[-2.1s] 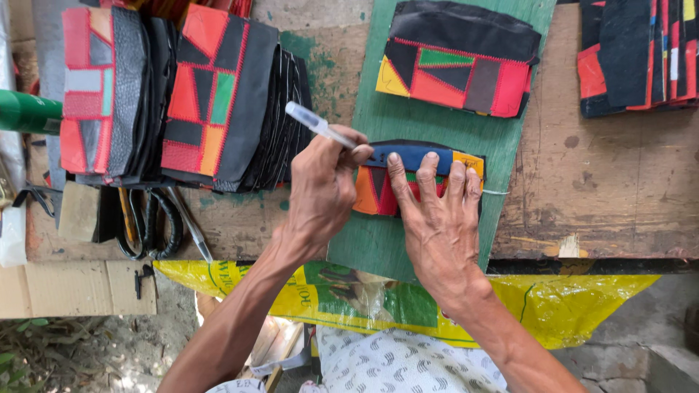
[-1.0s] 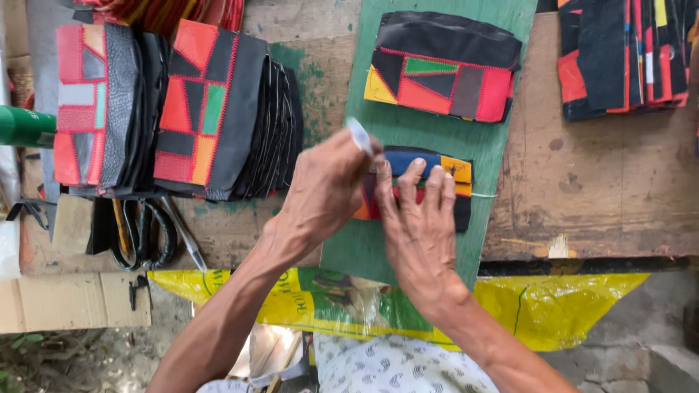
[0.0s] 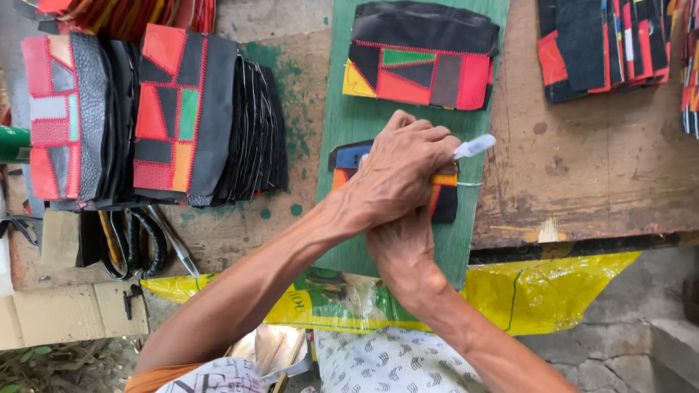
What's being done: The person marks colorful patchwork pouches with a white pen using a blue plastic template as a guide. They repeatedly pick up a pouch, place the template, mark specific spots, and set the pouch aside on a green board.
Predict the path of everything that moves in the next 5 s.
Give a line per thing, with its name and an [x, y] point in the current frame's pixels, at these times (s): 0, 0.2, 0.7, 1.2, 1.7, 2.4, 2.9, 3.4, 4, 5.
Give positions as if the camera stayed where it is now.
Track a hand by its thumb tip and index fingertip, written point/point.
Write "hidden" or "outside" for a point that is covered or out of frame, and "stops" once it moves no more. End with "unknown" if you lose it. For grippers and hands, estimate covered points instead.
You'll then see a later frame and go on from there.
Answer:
white pen: [466, 151] [417, 106] [284, 158] [304, 149] [300, 160] [395, 152] [429, 154] [303, 143] [300, 147] [357, 151]
blue plastic template with yellow tip: [393, 159] [405, 177] [474, 138] [515, 167] [511, 151] [501, 153] stops
patchwork pouch with central red triangle: [393, 182] [393, 182] [390, 189] [402, 185] [404, 174] stops
left hand: [438, 167]/[455, 157] [429, 147]/[427, 137] [327, 157]/[332, 157] [345, 150]/[348, 150] [345, 160]/[348, 158] [431, 160]/[431, 154] [441, 177]/[447, 158] [356, 144]/[357, 143] [343, 149]/[346, 149] [368, 154]/[364, 149]
right hand: [370, 212]/[371, 179] [397, 203]/[384, 174] [467, 165]/[492, 163] [501, 191]/[515, 193] [499, 175]/[517, 183] [491, 176]/[511, 185] [489, 177]/[510, 184] [490, 178]/[509, 187] [491, 176]/[510, 184] [490, 174]/[510, 181]

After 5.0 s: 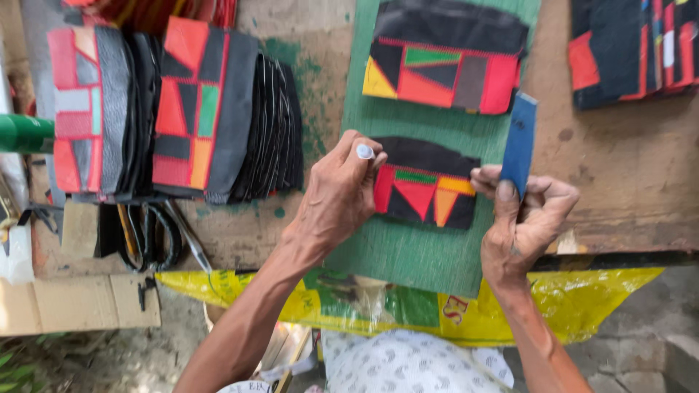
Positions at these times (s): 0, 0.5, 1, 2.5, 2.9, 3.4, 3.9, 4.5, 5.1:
white pen: [367, 154] [355, 142] [356, 109] [376, 135] [417, 136] [396, 113] [404, 119] [409, 119] [412, 121]
blue plastic template with yellow tip: [517, 155] [542, 178] [541, 179] [562, 175] [459, 172] [426, 157] stops
patchwork pouch with central red triangle: [422, 183] [422, 183] [447, 142] [439, 65] stops
patchwork pouch with red and black panels: [204, 108] [204, 108] [204, 108] [421, 189] [421, 199] [420, 190] stops
left hand: [378, 158]/[374, 152] [364, 191]/[338, 133] [368, 112]/[363, 96] [375, 165]/[358, 173] [402, 163]/[401, 141] [389, 153]/[397, 135] [387, 153]/[393, 140] stops
right hand: [505, 180]/[526, 188] [550, 198]/[561, 189] [541, 197]/[565, 183] [572, 190]/[594, 177] [483, 172]/[483, 153] [474, 216]/[477, 205] [470, 214]/[476, 204] stops

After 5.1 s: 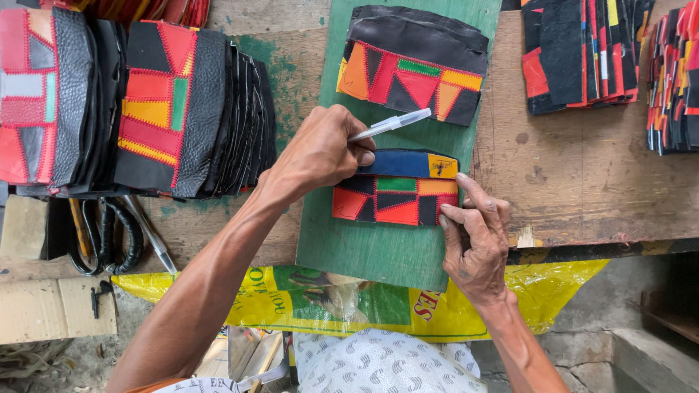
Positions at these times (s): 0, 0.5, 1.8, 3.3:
white pen: [388, 126] [386, 127] [395, 134] [514, 128]
left hand: [367, 157]/[371, 147] [357, 161]/[364, 145] [355, 161]/[359, 153] [469, 154]/[475, 155]
right hand: [441, 216]/[445, 208] [446, 217]/[446, 207] [449, 226]/[429, 174] [392, 213]/[390, 180]

